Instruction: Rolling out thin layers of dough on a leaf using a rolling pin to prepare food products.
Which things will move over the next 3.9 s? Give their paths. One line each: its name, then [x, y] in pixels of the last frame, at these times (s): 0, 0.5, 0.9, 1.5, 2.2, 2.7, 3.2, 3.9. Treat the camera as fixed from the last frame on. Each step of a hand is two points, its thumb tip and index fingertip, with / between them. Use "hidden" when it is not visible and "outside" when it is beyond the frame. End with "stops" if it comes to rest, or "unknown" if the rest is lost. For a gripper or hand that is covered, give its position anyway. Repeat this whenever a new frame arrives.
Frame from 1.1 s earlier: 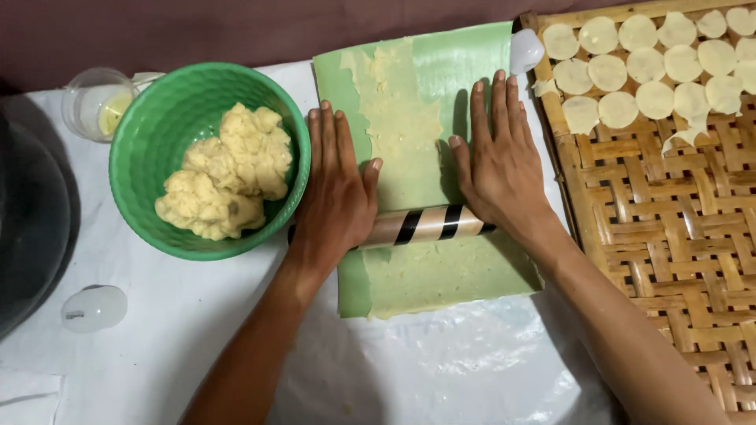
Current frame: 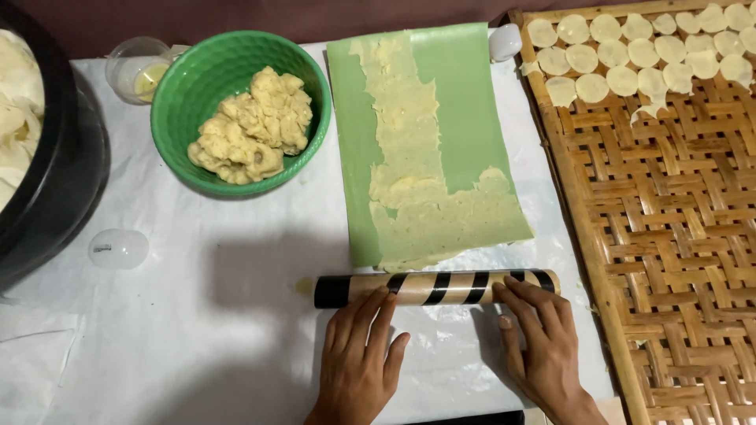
wooden rolling pin with black stripes: [436, 288] [416, 337] [413, 333] [418, 335] [417, 338] [417, 343] [420, 351] [425, 342]
small scrap of thin dough: [410, 263] [410, 263] [406, 265] [418, 269] [417, 273] [391, 283] [388, 322] [459, 240]
left hand: [407, 333]/[393, 298] [380, 356]/[364, 328] [386, 350]/[369, 322] [385, 352]/[366, 321] [383, 353]/[364, 322] [382, 357]/[364, 323] [382, 361]/[365, 328] [384, 353]/[367, 321]
right hand: [507, 314]/[498, 286] [457, 278]/[438, 279] [438, 261]/[430, 271] [455, 269]/[448, 271] [444, 274]/[439, 278] [395, 274]/[388, 280] [382, 320]/[376, 322] [468, 248]/[476, 224]

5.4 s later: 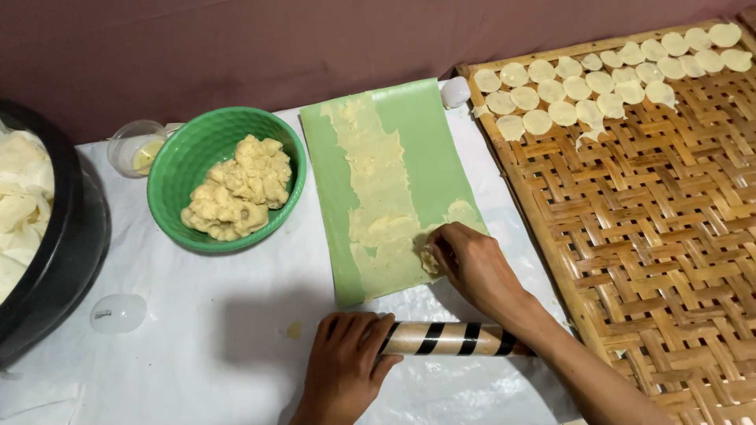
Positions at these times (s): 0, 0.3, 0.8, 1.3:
wooden rolling pin with black stripes: [435, 339] [436, 337] [401, 260] [403, 255]
left hand: [404, 354]/[393, 319] [406, 356]/[393, 324] [383, 279]/[375, 249] [397, 228]/[374, 193]
right hand: [433, 245]/[435, 248] [434, 244]/[437, 241] [435, 224]/[445, 224] [420, 223]/[429, 186]

